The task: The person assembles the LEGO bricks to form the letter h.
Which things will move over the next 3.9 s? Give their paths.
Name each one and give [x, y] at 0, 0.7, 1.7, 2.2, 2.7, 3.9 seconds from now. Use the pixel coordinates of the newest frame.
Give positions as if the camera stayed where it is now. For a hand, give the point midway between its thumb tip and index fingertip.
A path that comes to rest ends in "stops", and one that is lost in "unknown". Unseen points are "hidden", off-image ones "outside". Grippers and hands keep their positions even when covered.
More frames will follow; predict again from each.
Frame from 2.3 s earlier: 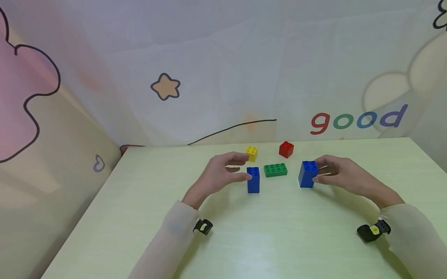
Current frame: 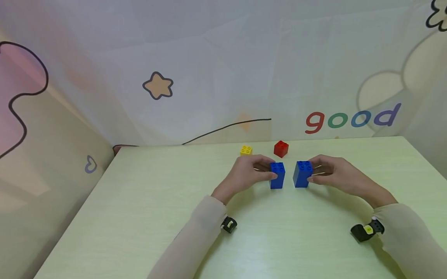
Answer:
left hand: [274, 168] [281, 166] [283, 166] [277, 160] [264, 161] [264, 166]

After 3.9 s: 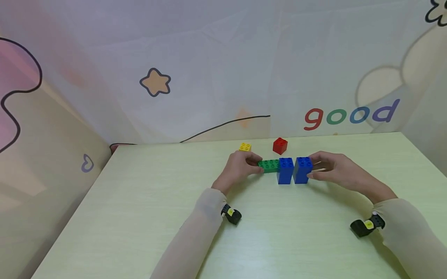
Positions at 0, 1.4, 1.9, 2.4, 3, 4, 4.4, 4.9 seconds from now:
flat green brick: [269, 166] [289, 154] [292, 156] stops
left hand: [263, 163] [279, 153] [281, 155] [283, 155] stops
right hand: [303, 166] [303, 166] [303, 166] [304, 167] [304, 167] [304, 165] [304, 151] [303, 153]

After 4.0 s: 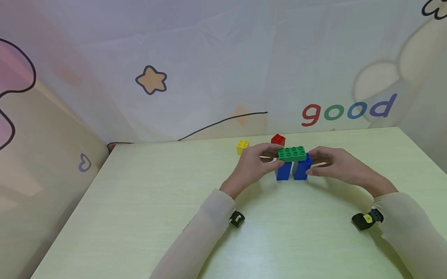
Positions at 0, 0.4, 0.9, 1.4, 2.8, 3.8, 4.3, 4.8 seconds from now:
left hand: [281, 154] [281, 154] [281, 155] [281, 155] [282, 155] [280, 152] [276, 140] [274, 132]
right hand: [301, 162] [302, 148] [301, 149] [301, 150] [299, 154] stops

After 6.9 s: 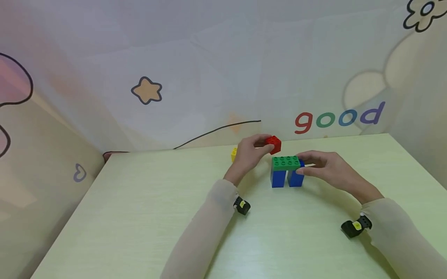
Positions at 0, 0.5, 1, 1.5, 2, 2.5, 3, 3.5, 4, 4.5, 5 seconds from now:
small red brick: [274, 145] [275, 143] [277, 148] [280, 152] stops
left hand: [271, 141] [272, 139] [272, 143] [275, 147] stops

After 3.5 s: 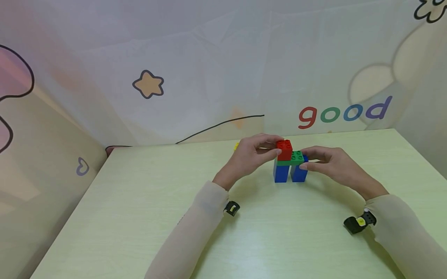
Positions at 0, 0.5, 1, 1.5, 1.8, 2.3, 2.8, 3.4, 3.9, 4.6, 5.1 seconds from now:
left hand: [279, 145] [279, 146] [279, 145] [278, 146] [273, 145] [254, 139] [244, 139] [242, 142] [242, 145] [243, 149] [244, 144]

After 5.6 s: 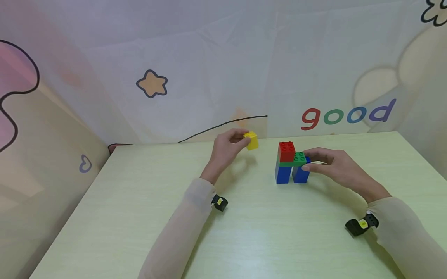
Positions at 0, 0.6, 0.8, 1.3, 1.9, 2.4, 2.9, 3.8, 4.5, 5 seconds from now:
small yellow brick: [251, 140] [264, 135] [269, 133] [277, 135] [283, 138] [288, 139] stops
left hand: [250, 137] [262, 130] [266, 129] [272, 130] [278, 133] [282, 133] [281, 135] [282, 137] stops

